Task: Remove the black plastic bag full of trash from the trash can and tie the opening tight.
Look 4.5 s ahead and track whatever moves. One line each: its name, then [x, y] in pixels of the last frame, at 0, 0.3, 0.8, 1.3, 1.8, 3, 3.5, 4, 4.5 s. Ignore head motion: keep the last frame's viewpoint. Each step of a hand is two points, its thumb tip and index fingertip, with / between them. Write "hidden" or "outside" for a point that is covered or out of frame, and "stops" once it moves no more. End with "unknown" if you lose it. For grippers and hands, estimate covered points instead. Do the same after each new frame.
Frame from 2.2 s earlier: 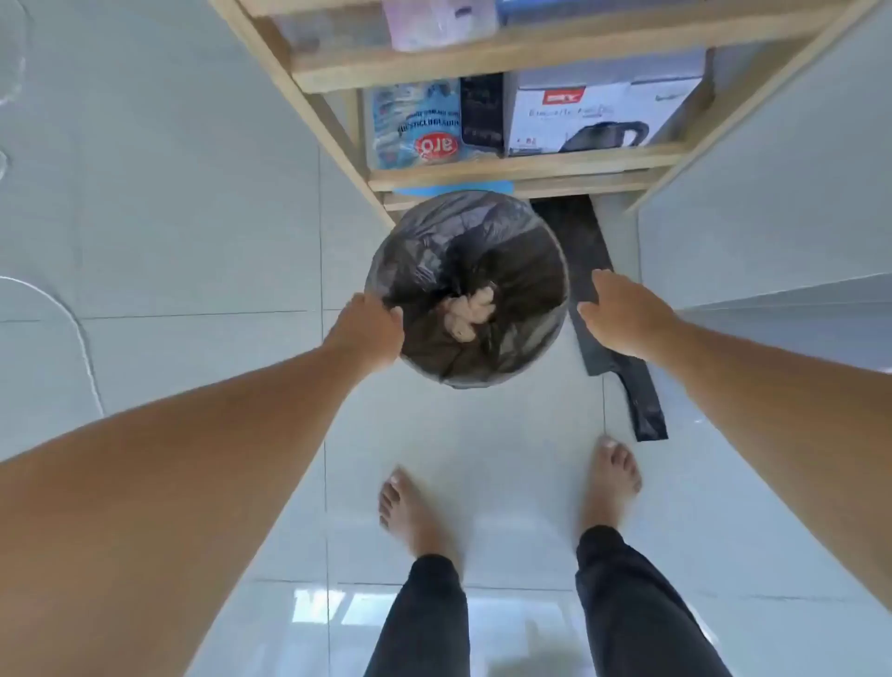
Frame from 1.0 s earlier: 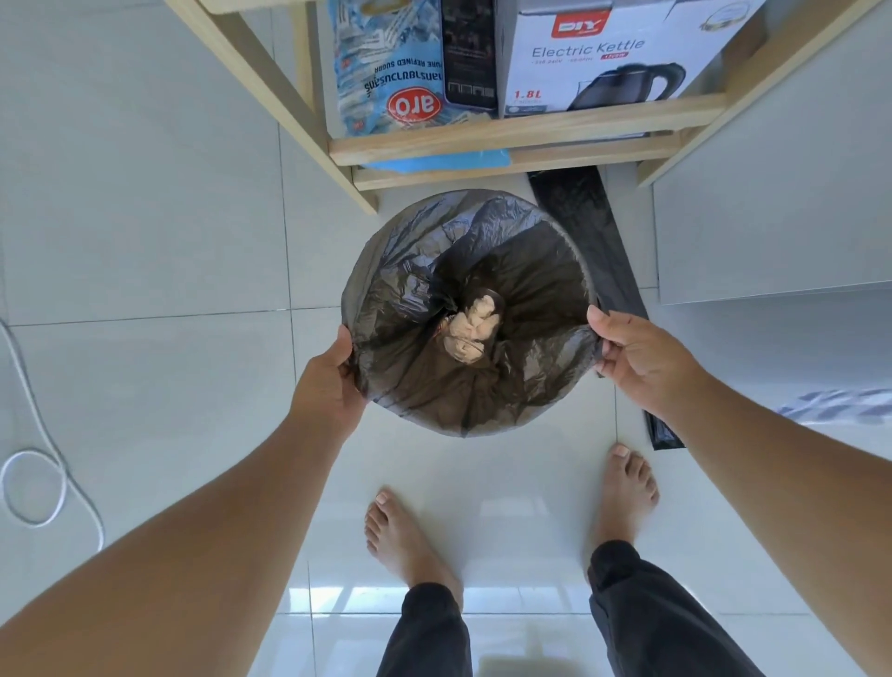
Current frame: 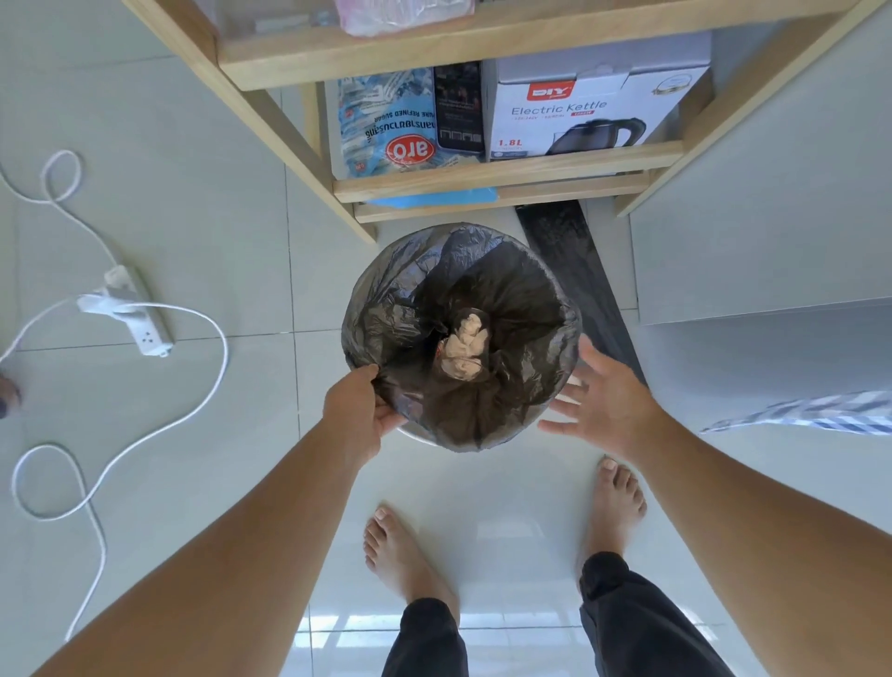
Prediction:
black plastic bag with trash: [461, 335] [462, 332] [458, 310] [454, 316] [453, 314] [469, 339] [458, 339] [462, 353] [461, 360]
left hand: [381, 372]/[392, 374] [394, 389]/[409, 367] [317, 346]/[330, 337] [307, 292]/[311, 283] [241, 290]/[245, 308] [300, 172]/[326, 187] [387, 298]/[387, 283] [416, 323]/[427, 302] [441, 309]/[442, 316]
right hand: [568, 343]/[543, 365] [559, 386]/[559, 395] [617, 331]/[613, 324] [618, 261]/[613, 270] [650, 302]/[638, 313] [608, 277]/[599, 234] [529, 303]/[530, 282] [489, 341]/[502, 315] [469, 337]/[475, 300]

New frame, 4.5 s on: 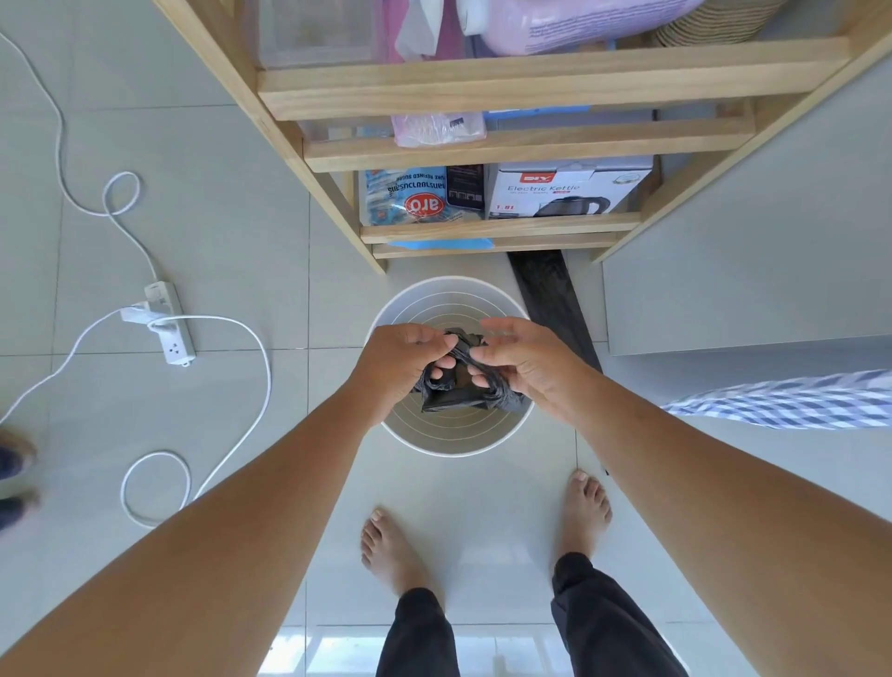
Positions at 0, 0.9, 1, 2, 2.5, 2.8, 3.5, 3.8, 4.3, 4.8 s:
black plastic bag with trash: [464, 377] [446, 374] [442, 373] [423, 361] [428, 359] [441, 364] [440, 373] [440, 372] [427, 360] [436, 397]
left hand: [452, 338]/[451, 343] [399, 371]/[426, 374] [400, 368]/[425, 371] [355, 330]/[365, 351] [406, 334]/[404, 332] [431, 341]/[434, 328] [413, 337]/[419, 341] [393, 325]/[403, 334] [372, 317]/[394, 331] [429, 360]/[443, 367]
right hand: [472, 359]/[476, 332] [489, 358]/[456, 379] [486, 360]/[453, 369] [519, 355]/[520, 364] [480, 333]/[476, 321] [470, 327]/[463, 313] [466, 357]/[483, 371] [498, 392]/[504, 384] [507, 356]/[497, 359] [470, 360]/[462, 349]

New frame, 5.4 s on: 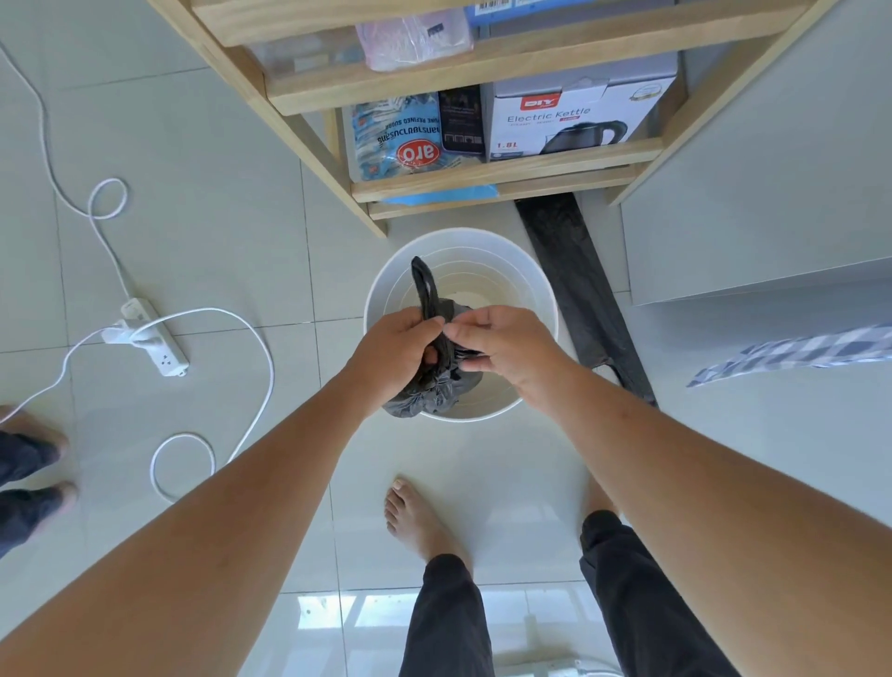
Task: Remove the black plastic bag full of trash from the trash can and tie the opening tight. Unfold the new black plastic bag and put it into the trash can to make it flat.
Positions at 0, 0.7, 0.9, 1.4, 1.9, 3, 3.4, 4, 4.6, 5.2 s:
black plastic bag with trash: [439, 370] [439, 359] [445, 363] [458, 344] [449, 344] [653, 309] [738, 364] [718, 358] [712, 467] [712, 467]
new black plastic bag: [584, 296] [584, 296] [584, 296] [584, 296] [584, 296] [584, 296] [584, 296] [584, 296] [584, 296] [710, 351]
left hand: [440, 317]/[445, 338] [429, 363]/[424, 326] [414, 361]/[420, 354] [436, 350]/[442, 338] [394, 355]/[405, 355] [738, 315]/[729, 302] [787, 369]/[790, 367] [695, 370]/[698, 361] [591, 350]/[583, 351] [619, 346]/[609, 343]
right hand: [446, 333]/[451, 330] [476, 342]/[463, 361] [476, 341]/[440, 344] [466, 351]/[457, 313] [488, 347]/[478, 342] [833, 300]/[837, 320] [866, 375]/[864, 391] [822, 388]/[825, 360] [657, 361]/[659, 345] [665, 369]/[672, 385]

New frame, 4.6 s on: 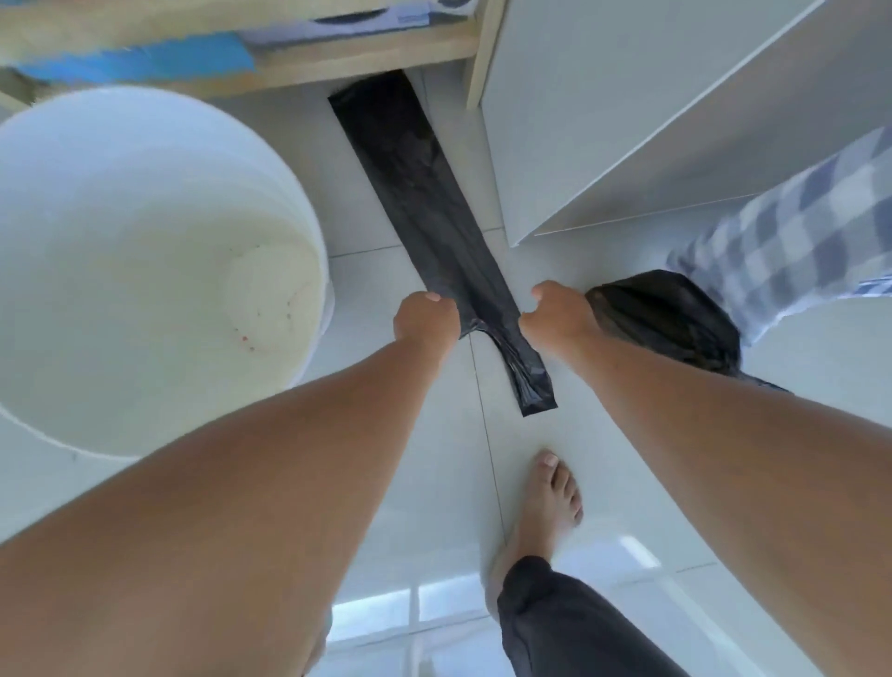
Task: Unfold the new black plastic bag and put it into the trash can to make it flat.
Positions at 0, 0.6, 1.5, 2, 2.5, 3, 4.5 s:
new black plastic bag: [439, 230] [462, 263] hidden hidden hidden hidden outside
left hand: [439, 311]/[436, 313] [468, 299]/[456, 296] unknown
right hand: [533, 317]/[538, 295] [537, 328]/[550, 351] unknown

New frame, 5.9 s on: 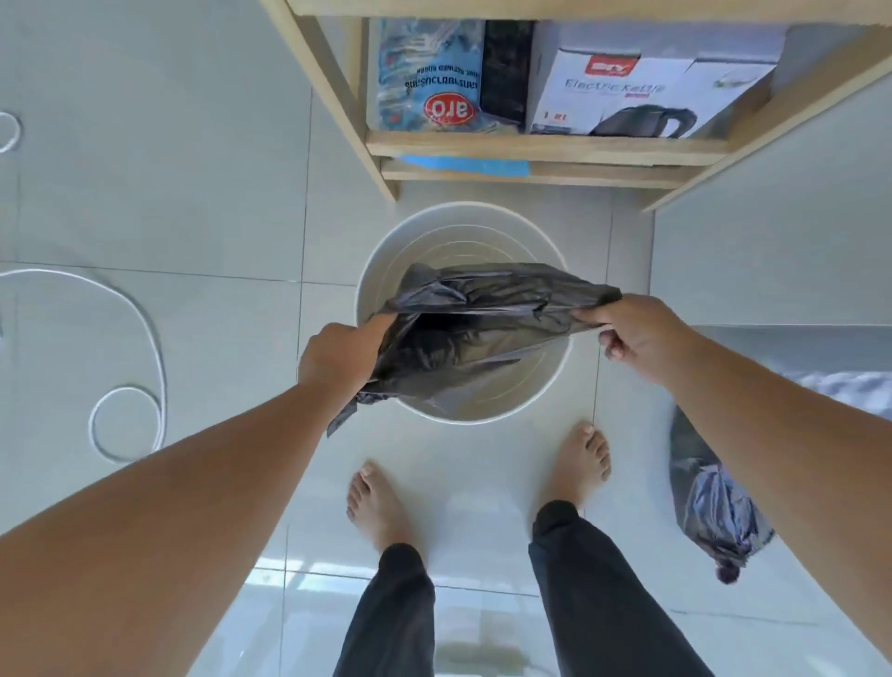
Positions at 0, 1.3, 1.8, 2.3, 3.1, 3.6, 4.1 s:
new black plastic bag: [467, 328] [450, 341] [415, 338] [404, 315] [456, 274] [474, 278] [469, 308]
left hand: [385, 309]/[364, 350] [410, 291]/[418, 320] [325, 319]/[350, 334] [336, 263]/[355, 308] [376, 232]/[357, 266] [362, 428]/[351, 412] [365, 309]/[375, 340]
right hand: [574, 319]/[581, 312] [446, 310]/[449, 328] [455, 298]/[449, 292] [458, 281]/[481, 300] [513, 200]/[548, 245] [523, 219]/[560, 245] [564, 283]/[567, 309]

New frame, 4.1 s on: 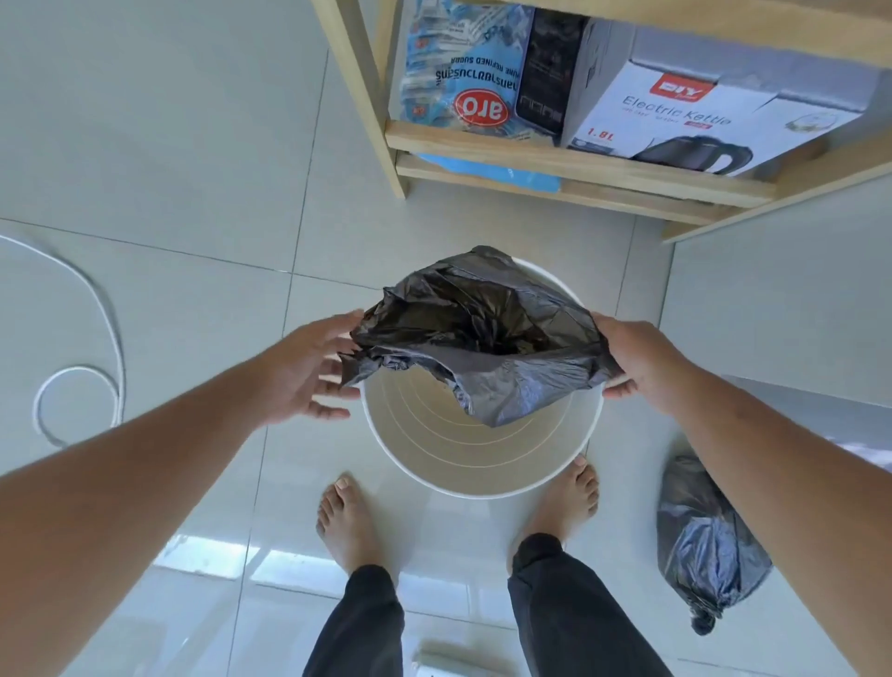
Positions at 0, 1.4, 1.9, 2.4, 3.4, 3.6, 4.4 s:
new black plastic bag: [481, 335] [453, 335] [451, 338] [466, 281] [465, 298] [460, 288] [455, 288]
white round trash can: [481, 388] [481, 388] [481, 388] [450, 318] [461, 315] [458, 302] [456, 289]
left hand: [367, 326]/[372, 359] [347, 318]/[356, 392] [340, 406]/[338, 408] [360, 395]/[358, 369] [364, 384]/[374, 380] [342, 358]/[357, 354] [342, 329]/[357, 334]
right hand: [586, 319]/[585, 346] [550, 398]/[543, 391] [540, 420]/[548, 422] [555, 375]/[548, 374] [568, 368]/[563, 371] [574, 329]/[558, 323] [576, 308]/[572, 310]

